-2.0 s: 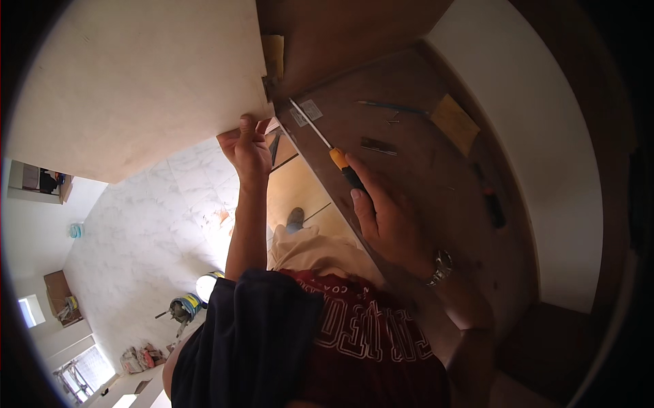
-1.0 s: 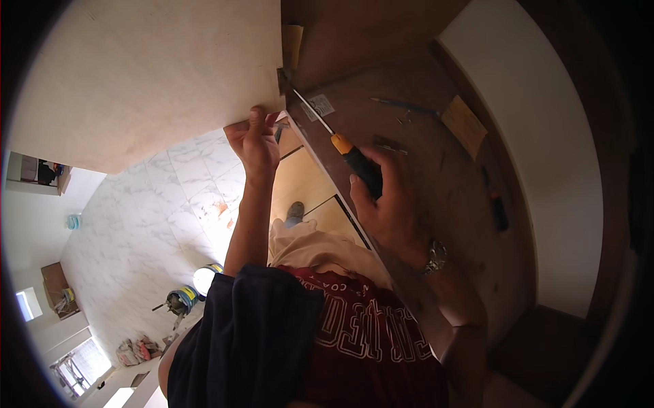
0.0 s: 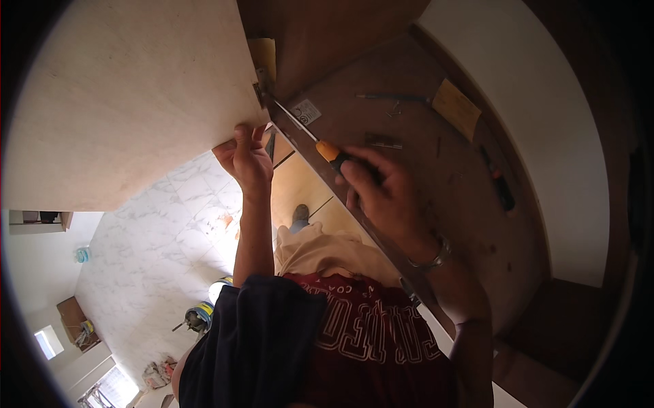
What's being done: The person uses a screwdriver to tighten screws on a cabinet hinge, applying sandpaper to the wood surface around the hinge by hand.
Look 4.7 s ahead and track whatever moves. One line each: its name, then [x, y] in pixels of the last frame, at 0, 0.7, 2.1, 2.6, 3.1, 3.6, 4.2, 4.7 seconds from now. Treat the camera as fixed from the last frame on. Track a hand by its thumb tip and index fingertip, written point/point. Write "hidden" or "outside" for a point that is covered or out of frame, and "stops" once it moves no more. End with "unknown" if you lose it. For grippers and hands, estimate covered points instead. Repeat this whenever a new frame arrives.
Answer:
black and orange screwdriver: [326, 150] [326, 147] [349, 60] [326, 154] [326, 152] [316, 157] [328, 142] [336, 136]
light plywood cabinet door: [133, 97] [134, 93] [127, 101] [126, 106] [133, 113] [130, 111] [129, 108] [122, 93]
right hand: [344, 168]/[347, 150] [342, 169]/[338, 146] [323, 95]/[330, 76] [345, 187]/[339, 149] [345, 181]/[338, 141] [333, 193]/[326, 150] [349, 160]/[346, 141] [351, 167]/[353, 134]

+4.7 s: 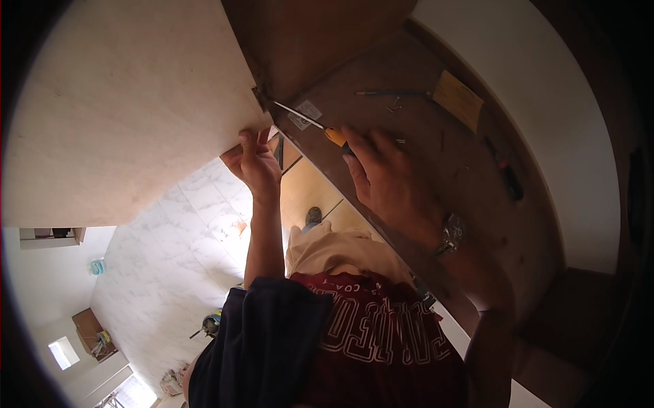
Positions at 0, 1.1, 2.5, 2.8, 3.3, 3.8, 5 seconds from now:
black and orange screwdriver: [334, 136] [332, 141] [328, 146] [331, 142] [323, 144] [327, 72] [285, 50]
light plywood cabinet door: [133, 107] [122, 100] [125, 110] [126, 110] [124, 117] [120, 112] [120, 120]
right hand: [350, 163]/[350, 133] [346, 166]/[345, 132] [341, 163]/[338, 132] [339, 161]/[338, 127] [338, 151]/[329, 125] [303, 92]/[312, 79] [255, 62]/[261, 53]

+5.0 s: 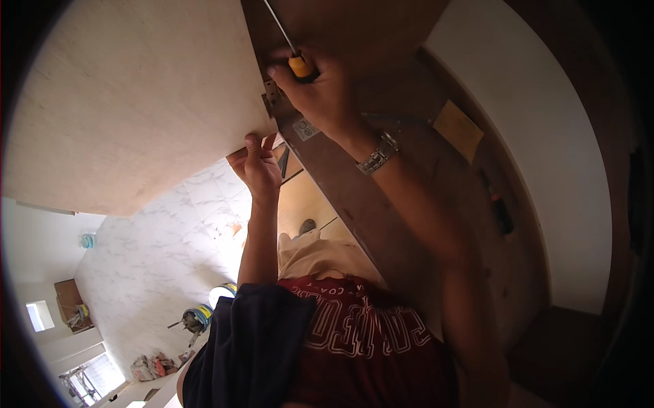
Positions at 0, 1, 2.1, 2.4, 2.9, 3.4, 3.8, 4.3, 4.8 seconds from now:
black and orange screwdriver: [298, 65] [309, 62] [252, 55] [268, 58] [265, 50] [266, 54] [273, 54] [272, 62] [284, 63]
light plywood cabinet door: [138, 102] [141, 105] [117, 103] [120, 99] [123, 85] [125, 95] [144, 97] [146, 111] [157, 155]
yellow sandpaper piece: hidden [281, 81] [284, 78] [311, 86] [303, 70] [306, 85] [306, 88] [297, 90] [288, 138]
left hand: [249, 136]/[234, 125] [244, 133]/[233, 123] [228, 123]/[217, 111] [229, 122]/[223, 111] [230, 122]/[227, 110] [229, 126]/[221, 114] [257, 115]/[257, 103] [258, 119]/[267, 108] [268, 139]/[263, 108]
right hand: [270, 73]/[276, 64] [282, 73]/[289, 67] [258, 61]/[266, 61] [263, 60]/[263, 57] [262, 65]/[261, 65] [266, 72]/[268, 65] [270, 73]/[273, 68] [257, 80]/[260, 75] [262, 82]/[280, 74]

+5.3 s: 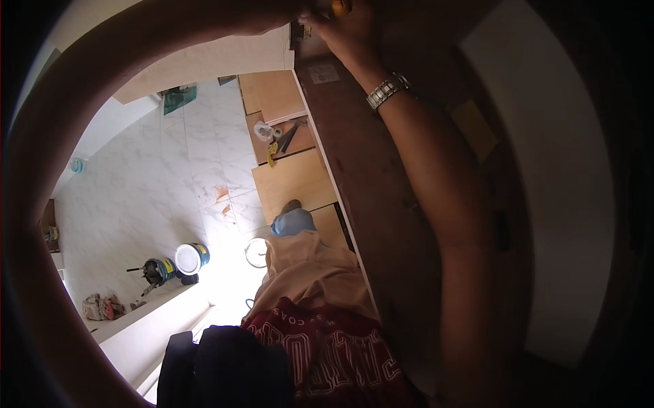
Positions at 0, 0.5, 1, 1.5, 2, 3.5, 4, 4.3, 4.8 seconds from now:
black and orange screwdriver: [337, 8] [401, 66] [327, 94] [331, 94] [332, 76] [333, 84] [328, 86] [330, 84] [337, 86]
light plywood cabinet door: [215, 59] [235, 56] [240, 57] [251, 53] [257, 49] [278, 51] outside [275, 3] outside
yellow sandpaper piece: [315, 23] [312, 9] stops
left hand: [291, 7]/[290, 8] [292, 14]/[281, 17] [288, 15]/[269, 17] [288, 18]/[274, 18] [287, 20]/[279, 18] [285, 30]/[292, 19] [296, 26]/outside [302, 19]/outside [306, 23]/outside
right hand: [298, 12]/[329, 19] [380, 92]/[387, 56] [329, 115]/[331, 83] [331, 114]/[331, 83] [337, 87]/[331, 72] [334, 104]/[335, 94] [337, 112]/[343, 91] [325, 107]/[335, 78] [340, 102]/[347, 77]

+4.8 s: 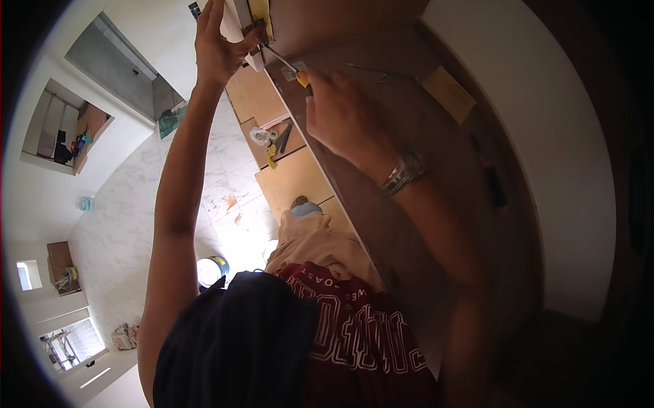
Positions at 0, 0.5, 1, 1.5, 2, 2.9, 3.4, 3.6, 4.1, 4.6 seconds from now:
right hand: [309, 92]/[312, 69] [310, 97]/[315, 92] [300, 120]/[307, 92] [311, 100]/[313, 85] [313, 96]/[319, 74] [311, 106]/[314, 76] [310, 107]/[318, 82] [306, 103]/[303, 91] [308, 104]/[307, 82] [312, 100]/[302, 93]

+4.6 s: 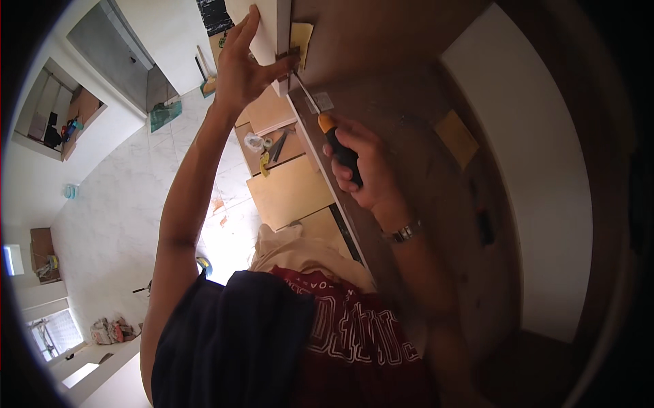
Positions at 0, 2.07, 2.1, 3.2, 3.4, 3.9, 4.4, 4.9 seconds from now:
black and orange screwdriver: [326, 122] [476, 179] [473, 182] [478, 186] [489, 171] [445, 103] [358, 98] [347, 95]
small metal screw: hidden hidden hidden [261, 66] [255, 65] [276, 87] hidden hidden
left hand: [292, 61]/[256, 12] [381, 164]/[392, 153] [385, 168]/[397, 158] [266, 71]/[265, 58] [266, 71]/[260, 58] [296, 72]/[297, 65] stops
right hand: [338, 137]/[324, 126] [479, 189]/[482, 182] [475, 192]/[479, 185] [483, 212]/[493, 199] [520, 180]/[527, 166] [409, 136]/[407, 108] [364, 111]/[355, 81] [362, 102]/[356, 81]

